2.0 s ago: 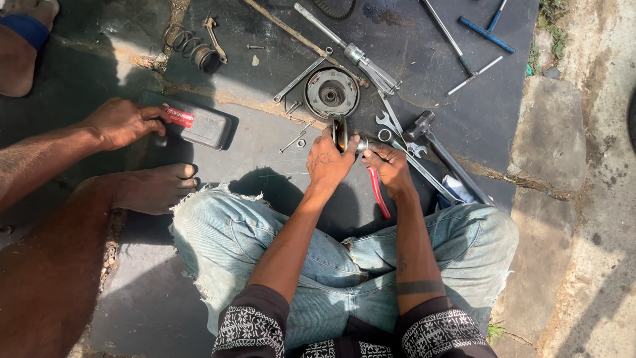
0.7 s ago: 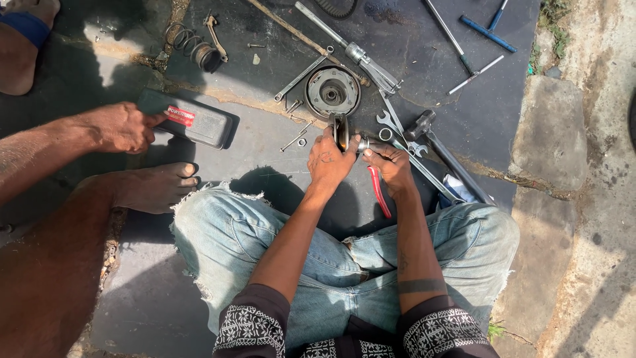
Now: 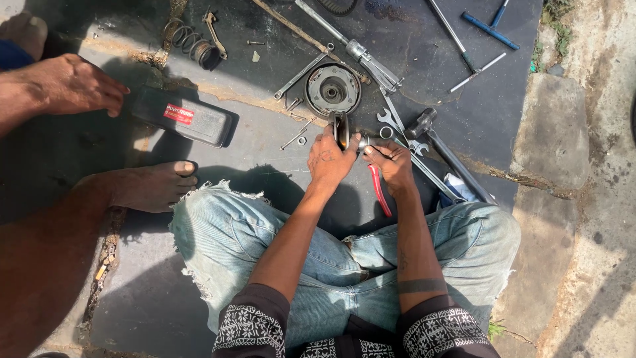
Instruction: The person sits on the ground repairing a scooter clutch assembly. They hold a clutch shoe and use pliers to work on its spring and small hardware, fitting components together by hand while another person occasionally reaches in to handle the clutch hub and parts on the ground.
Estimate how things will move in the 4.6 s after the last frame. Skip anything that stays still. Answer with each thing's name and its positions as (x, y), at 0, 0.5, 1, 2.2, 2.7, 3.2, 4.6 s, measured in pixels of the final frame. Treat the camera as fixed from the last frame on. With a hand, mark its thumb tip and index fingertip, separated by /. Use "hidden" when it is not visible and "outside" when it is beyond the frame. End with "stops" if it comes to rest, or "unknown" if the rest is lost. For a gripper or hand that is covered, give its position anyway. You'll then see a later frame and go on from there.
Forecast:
right hand: (368, 149)/(368, 145) (366, 147)/(366, 147) (366, 142)/(365, 144) (370, 133)/(365, 146) (367, 142)/(363, 143) (366, 152)/(364, 138) (367, 145)/(362, 140)

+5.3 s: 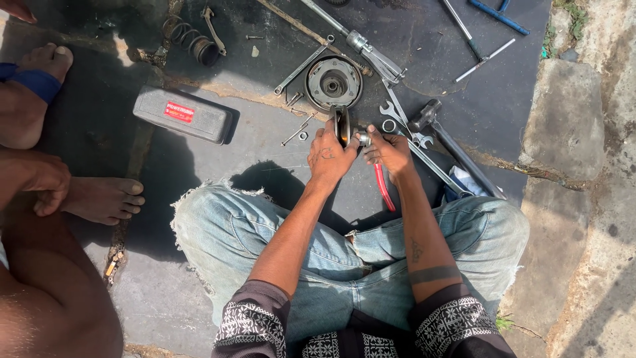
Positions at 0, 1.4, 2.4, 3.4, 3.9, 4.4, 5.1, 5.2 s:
right hand: (369, 127)/(366, 144) (361, 164)/(367, 147) (365, 160)/(369, 147) (365, 148)/(370, 132) (366, 144)/(362, 134) (365, 146)/(367, 133) (367, 140)/(365, 135) (368, 140)/(364, 135)

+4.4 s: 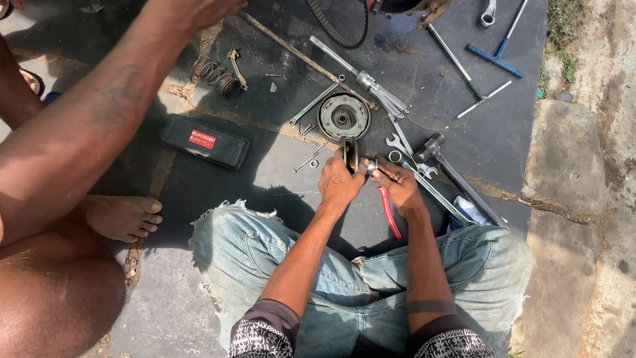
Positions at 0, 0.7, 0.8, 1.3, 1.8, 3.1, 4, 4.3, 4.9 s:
left hand: (368, 164)/(347, 157) (364, 170)/(344, 152) (364, 173)/(344, 155) (366, 168)/(347, 155) (365, 169)/(347, 155) (370, 144)/(347, 153) (367, 152)/(347, 151) (368, 155)/(347, 152) (369, 158)/(354, 158)
right hand: (374, 173)/(376, 162) (377, 168)/(374, 164) (377, 168)/(373, 163) (386, 152)/(376, 166) (382, 156)/(375, 160) (399, 144)/(382, 142) (379, 129)/(367, 134) (374, 133)/(370, 138) (379, 155)/(373, 151)

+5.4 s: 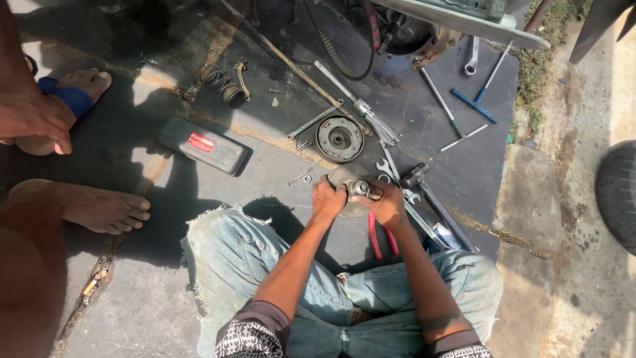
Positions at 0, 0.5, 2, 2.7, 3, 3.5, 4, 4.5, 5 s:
metal clutch pulley with hub: (353, 189) (345, 192) (343, 191) (343, 190) (340, 190) stops
left hand: (340, 183)/(325, 175) (341, 202)/(341, 177) (339, 188)/(337, 182) (338, 186)/(337, 180) (336, 185)/(336, 178) (331, 190)/(326, 183) (333, 188)/(331, 182) (335, 197)/(323, 185) (334, 196)/(328, 184)
right hand: (353, 201)/(362, 181) (344, 201)/(356, 179) (337, 203)/(349, 181) (337, 202)/(345, 179) (332, 202)/(342, 179) (328, 206)/(336, 180) (329, 203)/(335, 182) (331, 202)/(343, 179) (333, 207)/(338, 181)

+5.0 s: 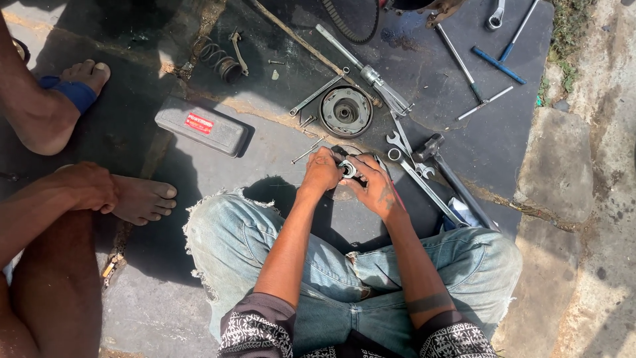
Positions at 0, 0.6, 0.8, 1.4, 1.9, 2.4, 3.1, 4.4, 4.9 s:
red-handled pliers: (395, 191) (395, 191) (395, 191) (395, 191) (395, 191) (378, 184) (394, 159) (370, 173) (375, 174)
right hand: (342, 186)/(348, 158) (341, 186)/(348, 160) (342, 184)/(348, 159) (342, 180)/(353, 163) (341, 181)/(356, 166) (362, 193)/(386, 166) (389, 181)/(396, 159) (376, 191)/(372, 155) (376, 192)/(375, 166)

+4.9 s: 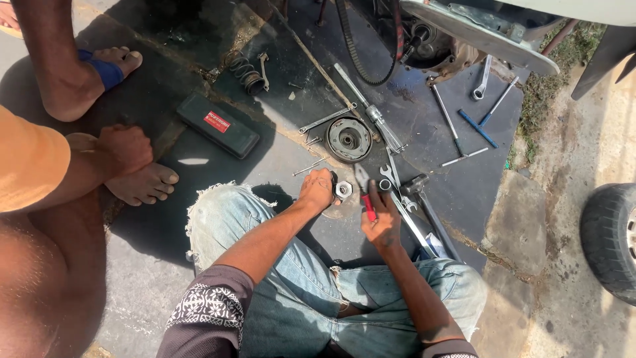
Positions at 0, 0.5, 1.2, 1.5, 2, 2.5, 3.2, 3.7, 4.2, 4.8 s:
red-handled pliers: (367, 198) (377, 201) (383, 204) stops
left hand: (338, 200)/(330, 181) (340, 197)/(336, 183) (324, 215)/(335, 170) (328, 212)/(335, 173) (330, 225)/(332, 165) (330, 223)/(334, 164) (328, 225)/(335, 164) (338, 228)/(335, 166) stops
right hand: (365, 217)/(366, 192) (363, 212)/(385, 183) (335, 196)/(349, 180) (336, 195)/(351, 181) (333, 191)/(351, 190) (334, 188)/(350, 193) (335, 192)/(350, 194) (338, 177)/(356, 183) (337, 173)/(350, 166) (335, 179)/(336, 177)

